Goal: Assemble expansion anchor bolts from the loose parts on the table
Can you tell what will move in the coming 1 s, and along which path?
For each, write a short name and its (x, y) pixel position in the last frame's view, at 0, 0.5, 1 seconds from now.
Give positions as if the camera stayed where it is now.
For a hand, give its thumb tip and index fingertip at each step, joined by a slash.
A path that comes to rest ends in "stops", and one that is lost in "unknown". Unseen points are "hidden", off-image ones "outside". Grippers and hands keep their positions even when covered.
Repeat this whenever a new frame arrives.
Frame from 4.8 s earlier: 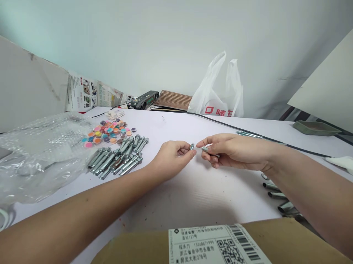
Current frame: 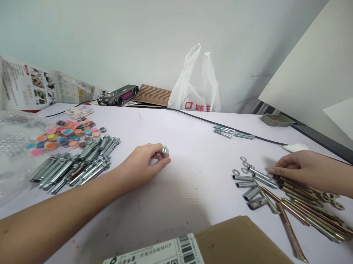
right hand: (270, 170)/(285, 179) (259, 163)/(282, 172) unknown

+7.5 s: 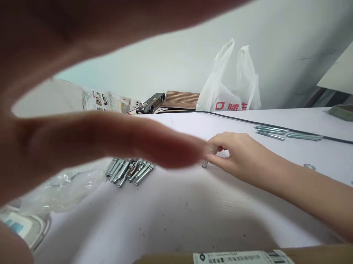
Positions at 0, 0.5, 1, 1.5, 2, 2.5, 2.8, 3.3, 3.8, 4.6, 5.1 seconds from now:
silver anchor bolt: (207, 159) (205, 158) (204, 159) (204, 154) (203, 154) (203, 155) (201, 157) (201, 158) (201, 157) (170, 137) (158, 139)
silver expansion sleeve: (205, 163) (204, 161) (203, 162) hidden hidden hidden hidden hidden hidden (169, 139) (157, 141)
flat silver washer: hidden (206, 151) (206, 152) (204, 152) (203, 153) (203, 153) (202, 156) (202, 157) (201, 156) (171, 132) (159, 135)
silver hex nut: (212, 150) (208, 149) (207, 150) (204, 150) (203, 152) (204, 152) (202, 155) (202, 155) (201, 155) (172, 130) (160, 134)
right hand: (204, 155)/(207, 156) (202, 155)/(204, 154) (203, 156)/(205, 154) (202, 155)/(203, 156) (201, 160)/(202, 151) (204, 158)/(200, 154) (202, 164)/(199, 146) (209, 142)/(226, 168) (223, 129)/(235, 162) (264, 118)/(284, 137) (236, 138)/(238, 140)

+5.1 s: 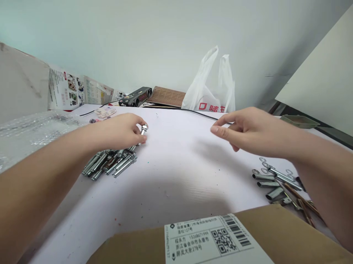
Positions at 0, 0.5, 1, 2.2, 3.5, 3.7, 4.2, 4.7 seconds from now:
silver anchor bolt: (143, 132) (151, 146) hidden (140, 148) stops
silver expansion sleeve: (142, 134) hidden hidden (140, 151) stops
silver hex nut: (146, 127) (152, 145) hidden (141, 139) stops
silver anchor bolt: hidden hidden (242, 134) (178, 147) (181, 148) stops
silver expansion sleeve: hidden hidden hidden (268, 185) (268, 185) (268, 185) (263, 176) (257, 165)
left hand: (149, 141)/(147, 127) (153, 149)/(148, 149) (147, 142)/(144, 144) (185, 151)/(179, 160) (186, 155)/(182, 160) stops
right hand: (213, 132)/(215, 136) (228, 130)/(229, 131) (242, 136)/(247, 137) (268, 159)/(274, 162) (266, 159)/(279, 162) unknown

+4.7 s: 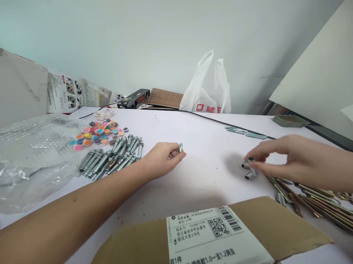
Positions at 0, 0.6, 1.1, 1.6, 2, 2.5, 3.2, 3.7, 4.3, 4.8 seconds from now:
silver expansion sleeve: (252, 163) (182, 139) (181, 146) (185, 141) (181, 148) (181, 150) stops
flat silver washer: (256, 156) (256, 156) (256, 156) (256, 156) (256, 156) (256, 156) (252, 154) (249, 153) (186, 143) (182, 146)
right hand: (250, 164)/(254, 163) (182, 131)/(182, 138) (188, 144)/(177, 147) (183, 149)/(179, 152) (198, 128)/(196, 121) (236, 139)/(240, 137) unknown

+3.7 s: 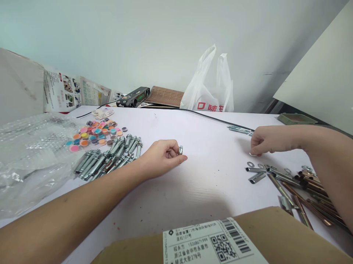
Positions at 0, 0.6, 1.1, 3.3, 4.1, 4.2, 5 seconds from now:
flat silver washer: (253, 155) (185, 145) (181, 148) (180, 150) (179, 151) (180, 150) (181, 148)
small spring washer: hidden hidden hidden (260, 146) (179, 149) stops
right hand: (255, 149)/(261, 146) (185, 146)/(182, 144) (182, 148)/(178, 149) (251, 141)/(251, 146) (180, 147)/(179, 149) (187, 144)/(185, 146) (335, 159)/(340, 165)

